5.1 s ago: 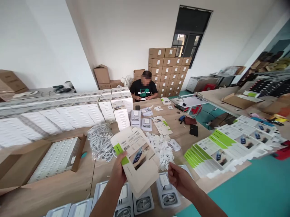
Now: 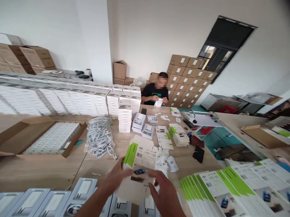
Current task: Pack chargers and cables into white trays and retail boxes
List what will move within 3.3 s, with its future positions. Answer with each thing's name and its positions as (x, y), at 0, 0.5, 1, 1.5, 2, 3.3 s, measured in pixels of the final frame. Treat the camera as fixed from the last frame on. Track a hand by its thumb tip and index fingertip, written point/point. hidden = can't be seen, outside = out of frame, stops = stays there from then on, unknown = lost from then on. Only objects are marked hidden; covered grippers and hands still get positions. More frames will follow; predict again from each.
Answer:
stack of flat white and green retail boxes: (137, 169) (119, 185) (127, 174) (134, 164) (130, 161) (127, 191)
left hand: (132, 170)/(130, 157) (111, 196)/(116, 163) unknown
right hand: (152, 188)/(149, 180) (124, 198)/(130, 209) (182, 166)/(187, 176) (169, 181)/(172, 185) (163, 182)/(161, 178) (134, 212)/(142, 181)

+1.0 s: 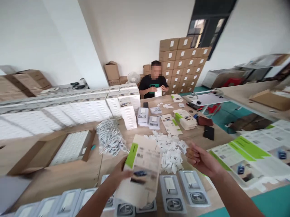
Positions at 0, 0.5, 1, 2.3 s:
stack of flat white and green retail boxes: (142, 164) (146, 155) (142, 153) (146, 178)
right hand: (189, 144)/(196, 152) (181, 160)/(185, 164) (175, 163)/(173, 161) (154, 191)/(156, 166)

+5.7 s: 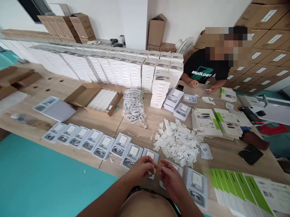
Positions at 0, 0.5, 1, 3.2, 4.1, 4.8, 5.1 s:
white and green retail box: hidden hidden hidden (134, 138) (145, 159) (159, 133) (150, 128)
tan rubber band: (157, 167) (153, 165) (131, 133) hidden (132, 128) stops
left hand: (154, 168)/(154, 166) (149, 163)/(150, 160) (134, 125)/(134, 125) (136, 138)/(138, 139) (149, 155)/(154, 151) (162, 129)/(158, 129) (154, 125)/(151, 126)

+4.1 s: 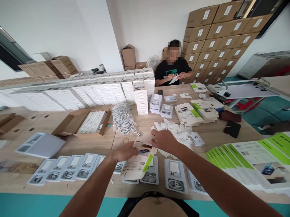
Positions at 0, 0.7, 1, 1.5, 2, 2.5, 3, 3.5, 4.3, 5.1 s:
white and green retail box: (138, 160) (145, 133) (138, 132) (133, 145) (128, 165) (116, 173) (137, 174) (136, 164) (136, 160) (135, 152)
small white plastic hang tab: hidden hidden hidden hidden hidden (164, 145) (147, 148) (146, 141) (147, 140) hidden
left hand: (139, 154)/(145, 150) (146, 128)/(144, 130) (141, 128)/(139, 130) (131, 133)/(130, 137) (119, 149)/(120, 148) (119, 155)/(120, 154) (146, 151)/(144, 156) (143, 141)/(139, 145) (144, 138)/(141, 143) (128, 132)/(128, 138)
right hand: (154, 140)/(154, 136) (153, 129)/(148, 131) (149, 130)/(147, 130) (146, 134)/(143, 134) (166, 153)/(166, 149) (162, 144)/(162, 146) (147, 148)/(148, 146) (149, 142)/(146, 141) (149, 141)/(148, 142) (143, 134)/(141, 133)

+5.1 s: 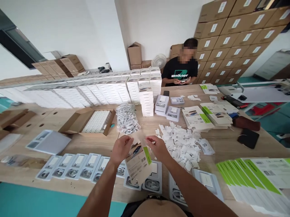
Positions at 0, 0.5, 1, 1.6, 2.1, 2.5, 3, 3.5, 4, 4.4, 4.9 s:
white and green retail box: (139, 160) (147, 162) (145, 161) (144, 160) (148, 158) (149, 157) (149, 158) (149, 164) (145, 167) (149, 155) (152, 156)
left hand: (132, 138)/(132, 144) (140, 141)/(138, 128) (140, 145)/(144, 137) (146, 151)/(146, 143) (148, 150)/(149, 143) (148, 148)/(149, 142) (145, 143)/(149, 137) (131, 137)/(147, 132) (137, 157)/(155, 153) (145, 150)/(149, 145) (143, 145)/(137, 134)
right hand: (148, 141)/(146, 138) (158, 137)/(154, 136) (158, 144)/(148, 143) (155, 143)/(147, 142) (157, 142)/(154, 132) (157, 140)/(154, 133) (154, 138)/(154, 133) (157, 131)/(157, 127) (151, 144)/(153, 143) (157, 148)/(155, 152) (162, 149)/(163, 134)

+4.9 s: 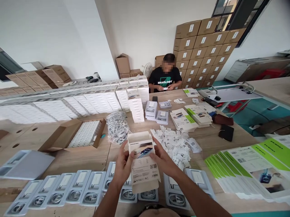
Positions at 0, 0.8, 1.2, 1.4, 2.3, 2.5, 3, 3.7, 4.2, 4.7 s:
white and green retail box: (143, 162) (133, 183) (134, 183) (134, 182) (136, 181) (136, 180) (135, 181) (134, 179) (138, 177) (136, 194)
left hand: (134, 152)/(128, 142) (134, 154)/(137, 151) (136, 157)/(138, 153) (136, 157)/(138, 149) (137, 153)/(141, 144) (138, 153)/(141, 144) (138, 155)/(142, 146) (134, 148)/(136, 145) (136, 162)/(139, 154) (134, 185)/(139, 174)
right hand: (152, 153)/(152, 138) (151, 149)/(149, 149) (152, 147)/(151, 150) (149, 153)/(151, 156) (152, 154)/(150, 157) (152, 153)/(150, 157) (150, 154)/(151, 157) (152, 150)/(148, 151) (147, 160)/(145, 155) (144, 173)/(145, 177)

